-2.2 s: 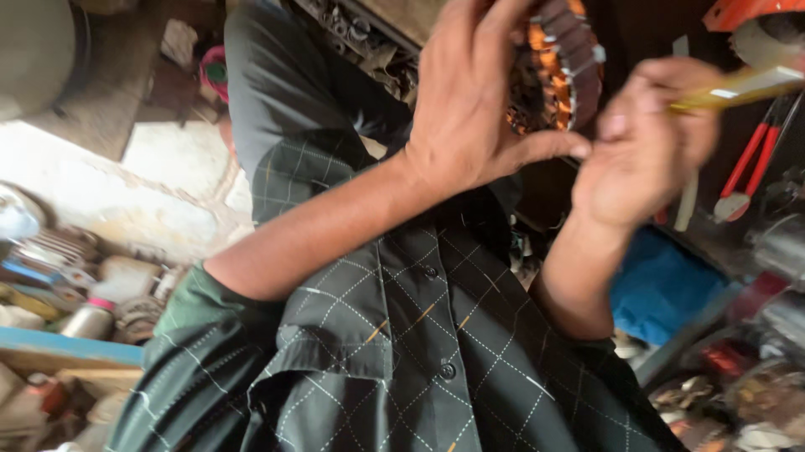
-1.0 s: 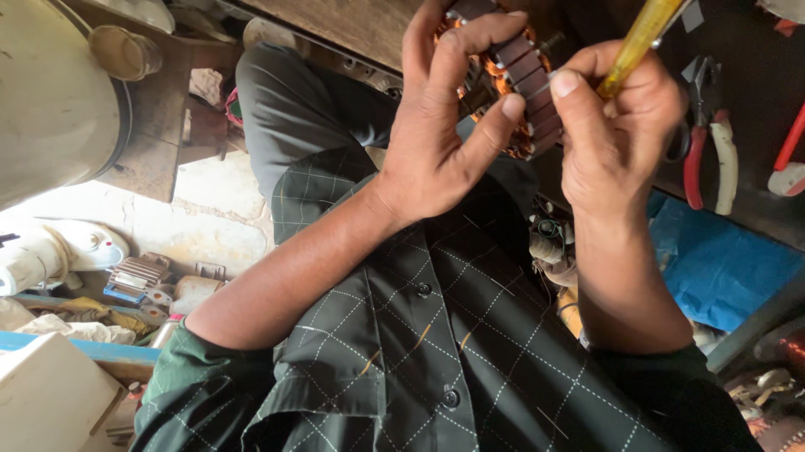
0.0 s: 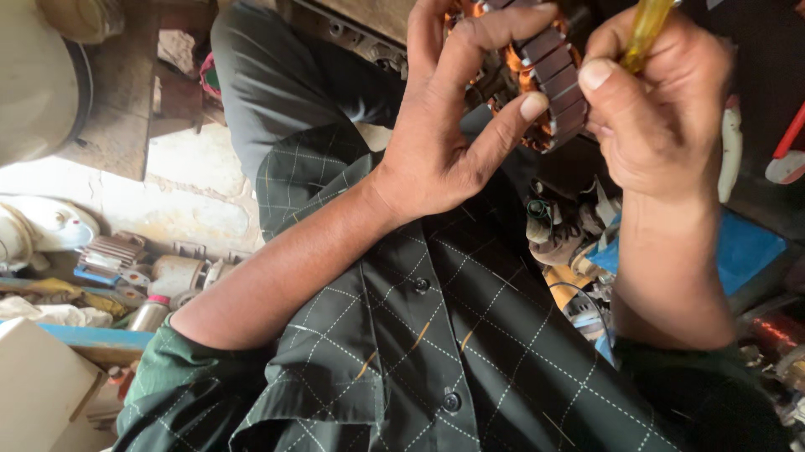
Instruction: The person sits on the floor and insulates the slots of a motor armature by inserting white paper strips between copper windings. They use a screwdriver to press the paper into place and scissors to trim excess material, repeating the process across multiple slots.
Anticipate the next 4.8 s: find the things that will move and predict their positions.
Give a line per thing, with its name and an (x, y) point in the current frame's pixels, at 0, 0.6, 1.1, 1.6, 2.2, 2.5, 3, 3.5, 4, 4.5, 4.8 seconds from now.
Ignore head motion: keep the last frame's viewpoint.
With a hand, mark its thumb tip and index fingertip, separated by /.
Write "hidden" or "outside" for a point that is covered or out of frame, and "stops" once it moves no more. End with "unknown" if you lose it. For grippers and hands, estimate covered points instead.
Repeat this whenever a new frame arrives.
copper-wound motor armature: (538, 73) (546, 60) (545, 56) (533, 59) (532, 42) (522, 39) (531, 28) (485, 43) (474, 104) (471, 118) (497, 97)
yellow-handled screwdriver: (644, 31) (671, 29) (685, 32) (653, 36) (641, 28) (630, 30) (629, 35) (614, 7) (606, 87) (533, 155) (683, 58)
left hand: (537, 103)/(526, 26) (532, 71)/(494, 5) (531, 73)/(483, 24) (522, 79)/(481, 24) (513, 70)/(482, 22) (502, 69)/(471, 23) (544, 166)/outside (475, 123)/outside (462, 164)/(461, 67) (471, 170)/(477, 59) (485, 134)/(487, 20)
right hand: (601, 69)/(600, 75) (608, 40)/(606, 43) (600, 47)/(601, 48) (582, 47)/(592, 54) (545, 81)/(588, 22) (531, 80)/(575, 29) (548, 83)/(578, 34) (567, 35)/outside (522, 130)/(550, 71) (489, 156)/(519, 98) (635, 90)/(624, 23)

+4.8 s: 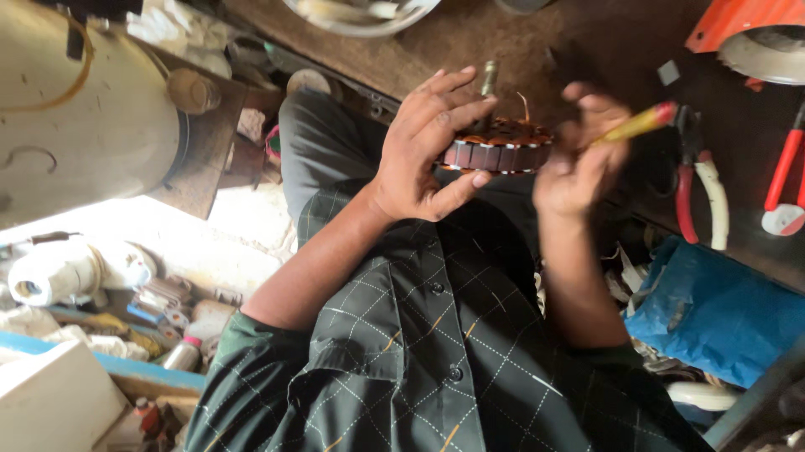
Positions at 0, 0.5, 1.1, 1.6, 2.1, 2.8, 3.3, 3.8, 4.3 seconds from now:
copper-wound motor armature: (494, 151) (501, 129) (532, 99) (518, 103) (520, 101) (557, 78) stops
yellow-handled screwdriver: (629, 128) (629, 89) (652, 61) (740, 136) (734, 143) hidden hidden hidden hidden
bunch of insulation paper offcuts: hidden hidden hidden hidden hidden outside outside outside (644, 26)
left hand: (487, 176)/(485, 102) (514, 166)/(491, 88) (529, 147)/(509, 77) (505, 124)/(488, 84) (513, 128)/(497, 83) (571, 108)/(558, 50) (577, 109)/(566, 54) (579, 111)/(566, 56) (573, 114)/(560, 60)
right hand: (596, 149)/(587, 106) (570, 89)/(560, 94) (600, 64)/(588, 69) (713, 146)/(737, 136) (719, 167)/(752, 157) outside outside outside (667, 43)/(689, 24)

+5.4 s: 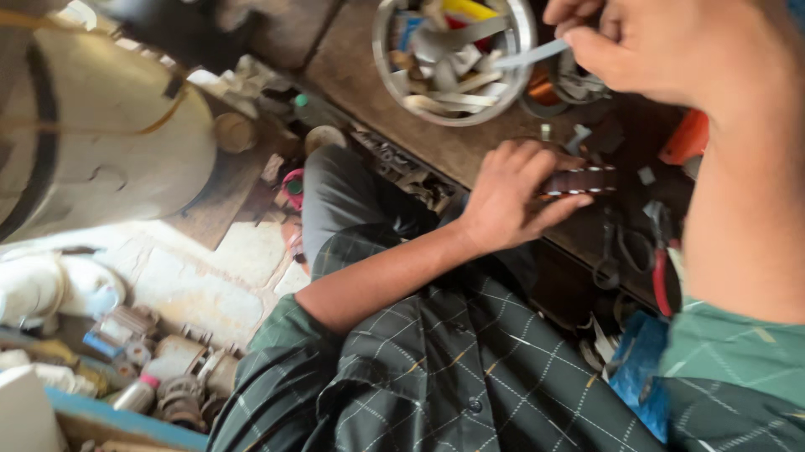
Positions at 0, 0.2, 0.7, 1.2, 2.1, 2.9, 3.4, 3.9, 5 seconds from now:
copper-wound motor armature: (572, 181) (573, 187) (549, 190) (519, 194) (507, 200) (547, 196) (543, 199) (573, 186) (560, 185)
short white paper strip: (531, 55) (594, 92) (619, 217) (594, 176) hidden hidden hidden hidden hidden
wide rectangular white paper piece: hidden hidden hidden hidden (564, 151) (603, 185) (599, 187) (665, 157) hidden
left hand: (582, 203)/(577, 164) (580, 210)/(570, 173) (552, 211)/(542, 175) (506, 223)/(487, 189) (484, 235)/(469, 203) (556, 217)/(542, 181) (566, 219)/(554, 179) (538, 210)/(561, 170) (571, 205)/(574, 162)
right hand: (568, 30)/(560, 14) (642, 97)/(653, 80) (625, 208)/(626, 204) (599, 192)/(607, 174) (577, 150)/(583, 132) (605, 189)/(626, 172) (598, 187)/(614, 170) (661, 152)/(679, 139) (480, 15)/outside

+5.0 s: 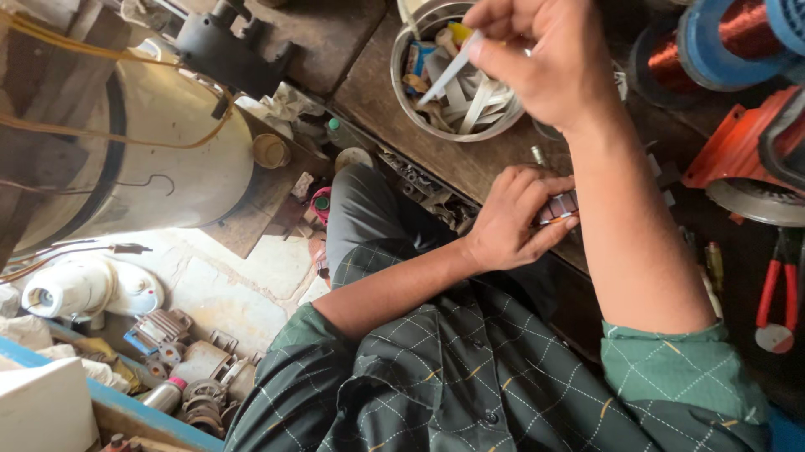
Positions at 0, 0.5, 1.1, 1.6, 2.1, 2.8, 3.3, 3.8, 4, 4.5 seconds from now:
copper-wound motor armature: (560, 205) (571, 205) (567, 197) (574, 194) (576, 194) (576, 192) (573, 191) (573, 189) (571, 186) (591, 192)
long tapered white paper strip: (450, 70) (610, 164) (578, 234) (582, 235) (592, 252) (613, 249) (618, 226) (616, 223) (617, 222) (667, 212)
left hand: (571, 225)/(572, 182) (557, 226)/(564, 189) (550, 229)/(566, 204) (554, 240)/(572, 203) (551, 243)/(569, 204) (555, 238)/(573, 200) (549, 238)/(573, 198) (553, 238)/(573, 199) (559, 239)/(574, 198) (571, 248)/(588, 196)
right hand: (472, 47)/(473, 25) (627, 144)/(655, 106) (575, 220)/(610, 212) (566, 247)/(593, 223) (582, 238)/(584, 225) (590, 223)/(595, 219) (585, 221)/(601, 216) (588, 217)/(605, 211) (591, 218)/(603, 209) (638, 225)/(634, 215)

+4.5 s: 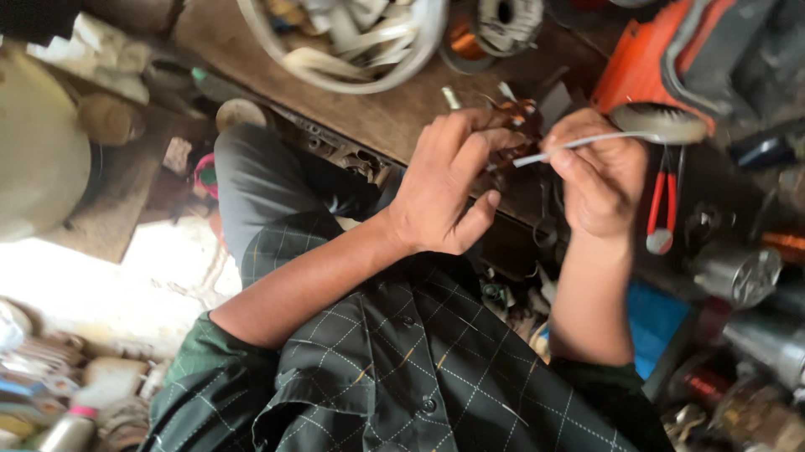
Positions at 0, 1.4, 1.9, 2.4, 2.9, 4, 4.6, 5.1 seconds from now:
copper-wound motor armature: (513, 129) (508, 134) (500, 131) (489, 136) (484, 140) (484, 143) (498, 143) (485, 143)
large metal scissors: (548, 216) (531, 220) (535, 213) (476, 218) (485, 212) (479, 217) (508, 219) (544, 206)
long tapered white paper strip: (585, 142) (509, 135) (516, 125) (520, 133) (542, 152) (547, 144) (499, 100) (499, 100)
small white paper snippet: hidden hidden hidden hidden hidden (525, 158) (530, 162) (501, 178)
left hand: (498, 194)/(511, 135) (514, 157)/(506, 158) (512, 150)/(505, 152) (511, 151)/(501, 153) (512, 157)/(505, 159) (503, 161)/(502, 162) (512, 168)/(506, 168) (493, 184)/(487, 178)
right hand: (559, 159)/(554, 149) (525, 284)/(516, 276) (529, 271)/(513, 264) (449, 274)/(456, 268) (456, 263)/(458, 262) (444, 261)/(453, 266) (472, 253)/(488, 261) (553, 232)/(572, 214)

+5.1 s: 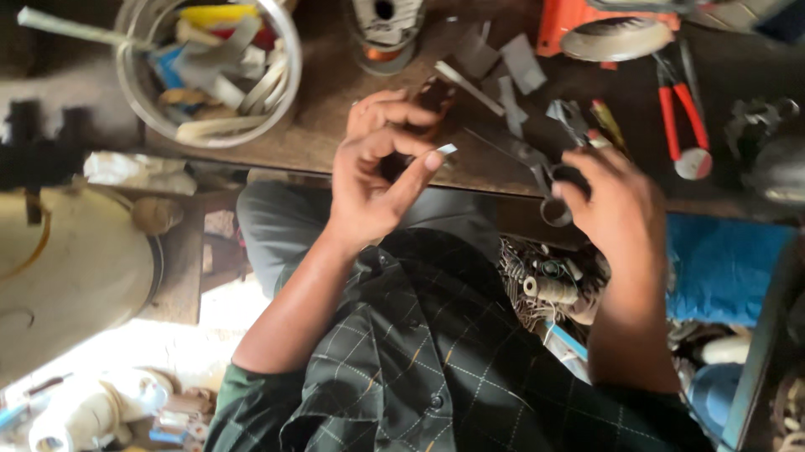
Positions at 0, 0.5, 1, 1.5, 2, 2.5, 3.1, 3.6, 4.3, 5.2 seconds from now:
copper-wound motor armature: (415, 123) (406, 133) (410, 128) (399, 133) (403, 130) (397, 132) (390, 134) (394, 133) (397, 130) (399, 129)
large metal scissors: (531, 161) hidden hidden hidden hidden hidden (449, 209) (449, 209) (449, 209) hidden
small white paper snippet: (445, 151) (453, 152) (481, 125) (438, 130) (434, 132) (428, 131) (414, 135) (410, 139) (432, 131) (419, 136)
left hand: (439, 160)/(432, 155) (419, 164)/(419, 132) (427, 147)/(393, 99) (415, 158)/(391, 108) (415, 153)/(398, 107) (412, 154)/(393, 105) (404, 156)/(387, 108) (410, 156)/(392, 107) (415, 151)/(389, 95) (415, 154)/(391, 99)
right hand: (551, 184)/(564, 159) (465, 142)/(466, 139) (482, 129)/(501, 115) (440, 131)/(452, 129) (440, 127)/(442, 133) (432, 129)/(436, 129) (420, 131)/(418, 139) (415, 131)/(411, 140) (439, 116)/(434, 125) (430, 130)/(417, 140)

